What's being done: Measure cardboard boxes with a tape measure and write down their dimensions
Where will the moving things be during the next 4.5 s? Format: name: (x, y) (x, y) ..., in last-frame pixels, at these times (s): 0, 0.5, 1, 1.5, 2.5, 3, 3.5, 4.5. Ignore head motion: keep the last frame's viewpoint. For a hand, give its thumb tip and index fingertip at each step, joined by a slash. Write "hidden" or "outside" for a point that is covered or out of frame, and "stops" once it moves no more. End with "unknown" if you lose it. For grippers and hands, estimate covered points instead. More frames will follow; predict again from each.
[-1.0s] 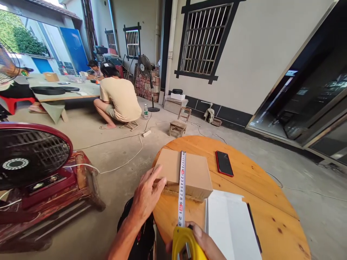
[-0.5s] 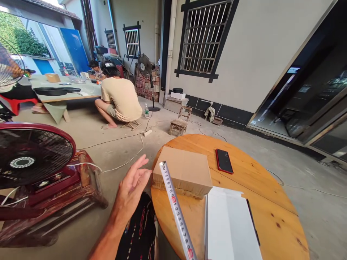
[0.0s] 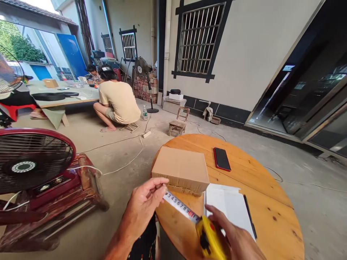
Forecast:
yellow tape measure: (210, 240) (179, 156) (182, 151) stops
black pen: (250, 216) (250, 216) (250, 216) (250, 216) (256, 227) outside outside (249, 198)
white paper sheets: (229, 211) (229, 211) (229, 211) (229, 211) (237, 232) (235, 235) (231, 233) (228, 213)
left hand: (166, 185)/(168, 183) (153, 182)/(154, 166) (163, 181)/(161, 163) (171, 188)/(164, 169) (234, 246)/(233, 223) (238, 247)/(233, 225) (232, 245)/(232, 227) (231, 226)/(232, 211)
right hand: (203, 243)/(200, 200) (178, 162)/(174, 152) (203, 165)/(206, 159) (245, 183)/(241, 184) (278, 231)/(269, 234) unknown

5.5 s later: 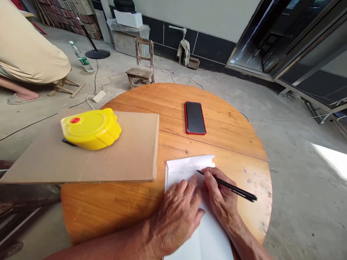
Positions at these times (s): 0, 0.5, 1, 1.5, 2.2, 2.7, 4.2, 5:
black pen: (227, 186) (224, 184) (222, 184) (222, 184) (234, 185) (226, 184) (230, 183) (227, 182)

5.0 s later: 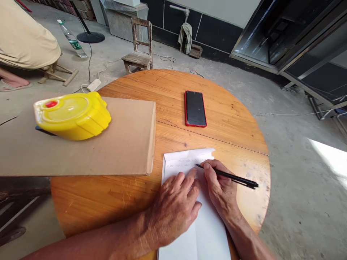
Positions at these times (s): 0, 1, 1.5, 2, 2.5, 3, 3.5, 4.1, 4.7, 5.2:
black pen: (227, 176) (233, 177) (229, 177) (238, 176) (234, 176) (231, 175) (230, 175) (244, 181) (238, 203) (242, 219)
left hand: (198, 201)/(200, 184) (198, 201)/(200, 180) (199, 201)/(200, 181) (197, 201)/(201, 180) (197, 200)/(200, 182) (197, 200)/(200, 181) (198, 200)/(200, 182) (196, 201)/(200, 182) (198, 207)/(200, 185) (187, 242)/(190, 208)
right hand: (206, 163)/(201, 168) (210, 165)/(205, 169) (208, 164)/(203, 169) (213, 162)/(208, 168) (211, 163)/(206, 168) (209, 163)/(204, 167) (209, 164)/(204, 168) (220, 161)/(216, 156) (233, 174)/(220, 160) (238, 174)/(228, 164)

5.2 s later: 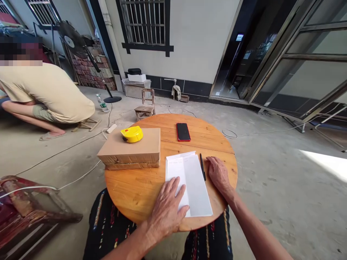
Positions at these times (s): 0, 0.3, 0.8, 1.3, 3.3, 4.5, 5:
yellow tape measure: (132, 134) (132, 134) (132, 134) (132, 134) (156, 132) (168, 197) outside
brown cardboard box: (132, 148) (132, 148) (132, 148) (132, 148) (132, 147) (125, 157) (125, 157)
white paper sheets: (187, 184) (185, 179) (185, 181) (182, 179) stops
left hand: (184, 207)/(185, 187) (181, 200)/(182, 181) (181, 201)/(184, 182) (180, 202)/(178, 183) (107, 154)/(111, 151) (112, 218)/(115, 203) unknown
right hand: (213, 164)/(206, 160) (215, 164)/(208, 158) (192, 178)/(187, 180) (177, 159)/(173, 159) (157, 133)/(158, 131) (164, 207)/(161, 189) outside/(159, 253)

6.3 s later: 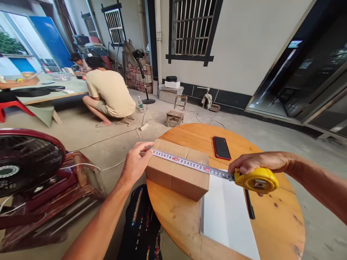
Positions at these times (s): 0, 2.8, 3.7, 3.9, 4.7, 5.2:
yellow tape measure: (258, 181) (230, 211) outside outside outside (177, 153)
brown cardboard box: (177, 169) (178, 167) (175, 168) (176, 169) (176, 159) (176, 159)
left hand: (155, 150)/(156, 145) (153, 175)/(147, 158) (153, 178)/(149, 163) (153, 178)/(150, 163) (148, 174)/(148, 164) (170, 175)/(166, 158)
right hand: (243, 171)/(231, 177) (236, 204)/(224, 192) (191, 245)/(178, 242) (194, 243)/(180, 255) outside/(209, 221) (174, 164)/(177, 150)

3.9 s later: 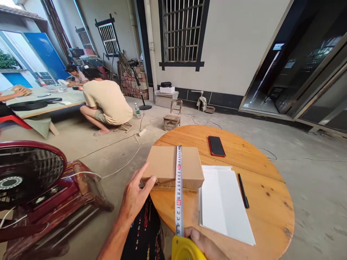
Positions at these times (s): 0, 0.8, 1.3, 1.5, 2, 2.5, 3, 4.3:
yellow tape measure: (187, 250) (224, 253) (173, 152) stops
brown cardboard box: (173, 167) (173, 158) stops
black pen: (243, 191) (243, 191) (243, 191) (243, 191) (246, 190) (300, 205) (264, 182) (238, 179)
left hand: (153, 176)/(149, 163) (147, 171)/(146, 163) (167, 172)/(163, 157) (167, 169)/(166, 159) (220, 202)/(228, 195) (229, 204)/(233, 197) (230, 201)/(231, 194) (230, 200)/(231, 191)
right hand: (190, 226)/(179, 240) (214, 248)/(204, 209) (170, 162)/(172, 150) (194, 150)/(193, 148) (257, 198)/(244, 196) (282, 195)/(276, 196) (247, 174)/(247, 179) (226, 175)/(222, 174)

